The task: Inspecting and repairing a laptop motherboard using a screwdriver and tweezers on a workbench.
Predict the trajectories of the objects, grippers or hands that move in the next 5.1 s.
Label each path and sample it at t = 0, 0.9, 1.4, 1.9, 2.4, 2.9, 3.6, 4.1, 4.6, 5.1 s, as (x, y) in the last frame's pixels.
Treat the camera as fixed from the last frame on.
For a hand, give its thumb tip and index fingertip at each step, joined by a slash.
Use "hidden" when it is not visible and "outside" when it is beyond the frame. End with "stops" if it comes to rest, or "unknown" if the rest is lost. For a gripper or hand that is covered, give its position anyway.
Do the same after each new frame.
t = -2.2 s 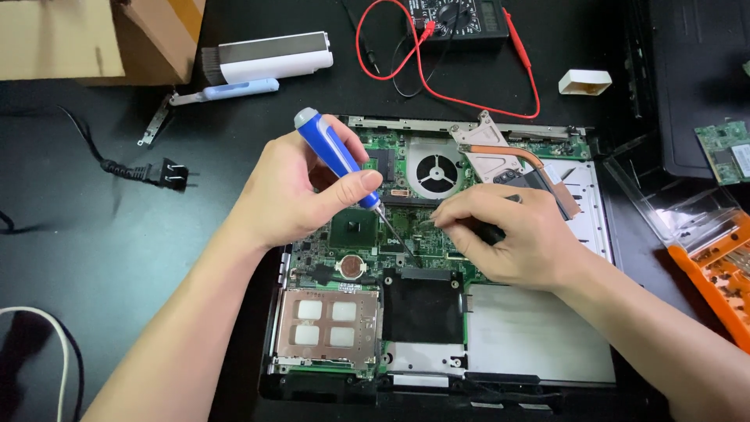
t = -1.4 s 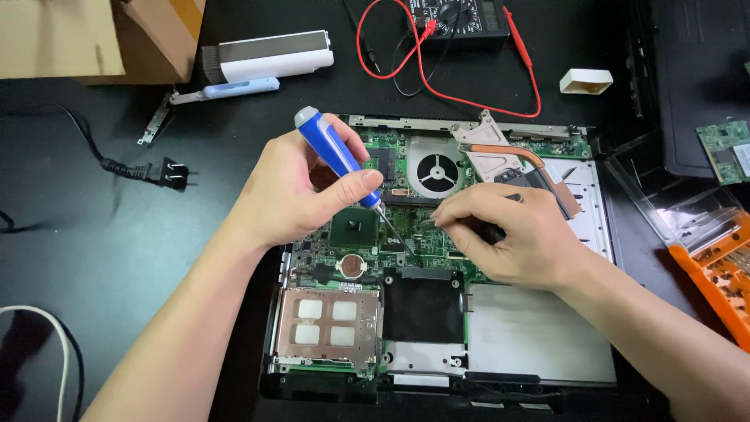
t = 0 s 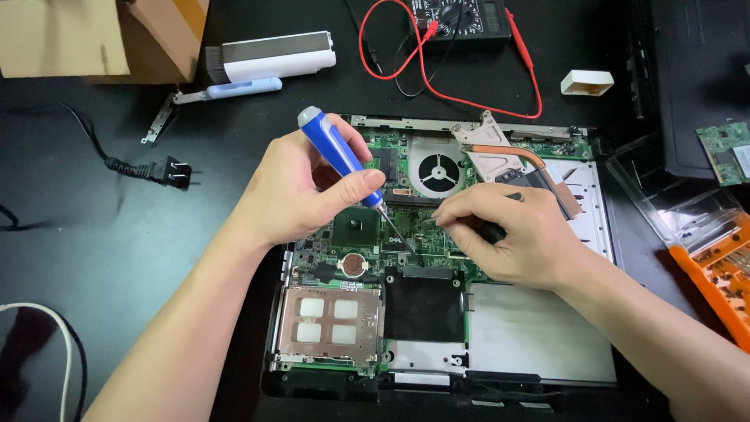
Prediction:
left hand: (382, 177)/(362, 169) (383, 177)/(364, 168) (389, 189)/(372, 174) (387, 190)/(372, 176) (388, 191)/(371, 175) (389, 191)/(373, 178) stops

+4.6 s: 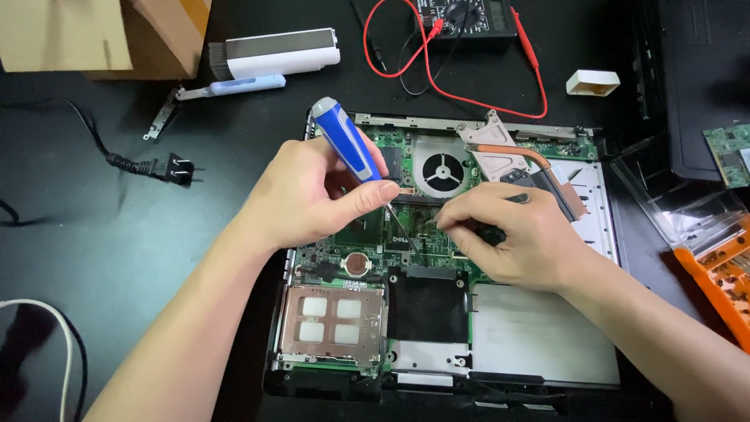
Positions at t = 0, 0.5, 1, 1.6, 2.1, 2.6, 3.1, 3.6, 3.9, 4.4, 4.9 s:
left hand: (396, 190)/(377, 183) (395, 190)/(379, 182) (397, 191)/(381, 183) (400, 194)/(383, 189) (399, 192)/(383, 190) (400, 193)/(382, 189) (401, 196)/(384, 192) stops

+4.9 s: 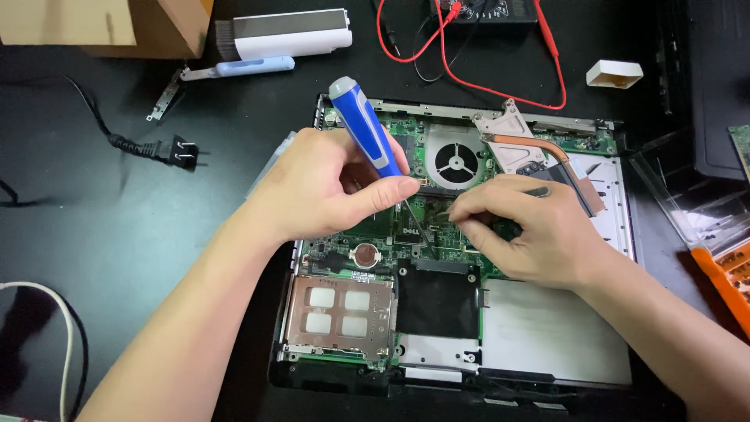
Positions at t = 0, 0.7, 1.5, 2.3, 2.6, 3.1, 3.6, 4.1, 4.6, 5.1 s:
blue and gray screwdriver: (379, 152) (369, 163) (275, 106) (311, 106) (322, 133) (327, 128) (338, 124) (352, 134) (359, 138) (364, 143)
metal tweezers: (491, 204) (490, 202) (490, 204) (506, 203) (508, 204) (495, 210) (500, 216) (497, 220) stops
left hand: (414, 187)/(398, 186) (409, 202)/(407, 189) (346, 145)/(366, 143) (351, 111)/(323, 89) (360, 121)/(352, 154) (339, 93)/(355, 124) (350, 96)/(355, 118) (374, 112)/(372, 121) (382, 123)/(378, 130) (388, 129)/(383, 142)
right hand: (462, 217)/(456, 219) (462, 215)/(457, 217) (462, 215)/(456, 218) (477, 210)/(475, 217) (477, 211)/(475, 215) (467, 213)/(468, 209) (463, 224)/(464, 230) (453, 232)/(455, 231) (454, 228)/(452, 226) (453, 232)/(452, 233)

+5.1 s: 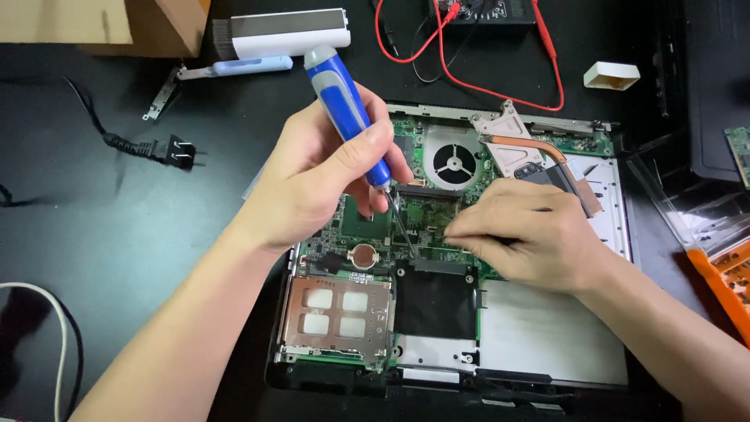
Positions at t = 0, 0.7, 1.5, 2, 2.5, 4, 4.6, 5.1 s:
blue and gray screwdriver: (363, 143) (367, 149) (372, 153) (377, 150) (377, 149) (382, 143) stops
left hand: (389, 130)/(383, 142) (395, 137)/(392, 149) (409, 156)/(399, 163) (418, 167)/(407, 166) (420, 167)/(405, 166) (418, 172)/(408, 159) stops

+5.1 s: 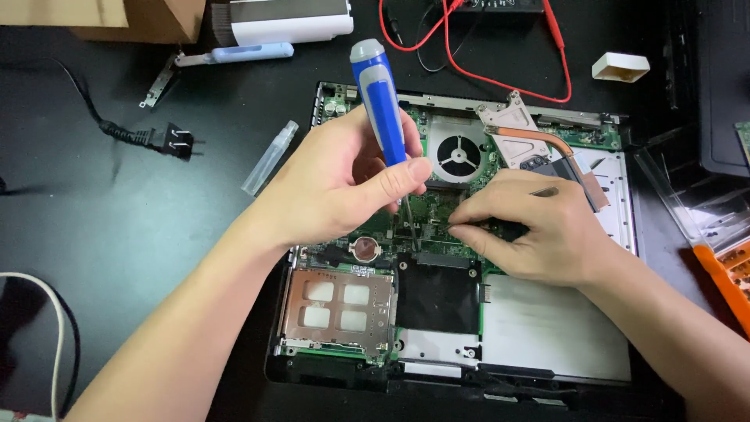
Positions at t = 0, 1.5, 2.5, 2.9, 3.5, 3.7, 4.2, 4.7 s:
left hand: (428, 172)/(419, 155) (431, 175)/(420, 163) (435, 180)/(423, 169) (434, 182)/(422, 170) (436, 182)/(423, 171) stops

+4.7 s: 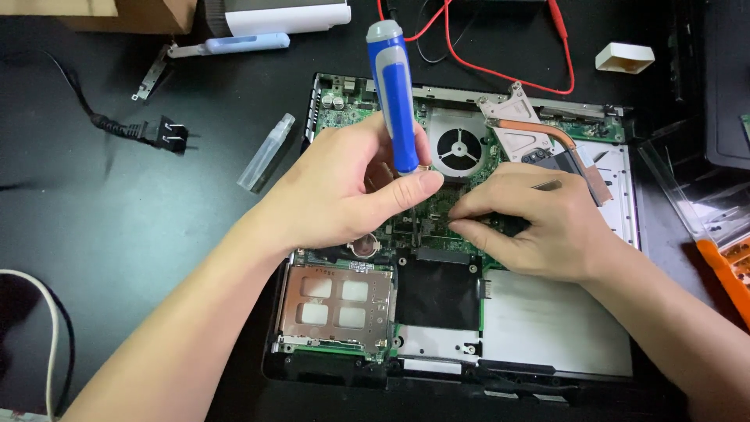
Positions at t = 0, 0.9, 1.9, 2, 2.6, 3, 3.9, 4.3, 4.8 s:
blue and gray screwdriver: (402, 123) (403, 123) (406, 123) (405, 122) (405, 122) (406, 123) (406, 126) (396, 126) (374, 124)
left hand: (436, 181)/(424, 170) (436, 182)/(424, 170) (439, 186)/(424, 176) (438, 187)/(424, 175) (439, 188)/(426, 176) (437, 188)/(425, 176) (441, 187)/(425, 177) (431, 184)/(422, 182) (423, 173)/(412, 115)

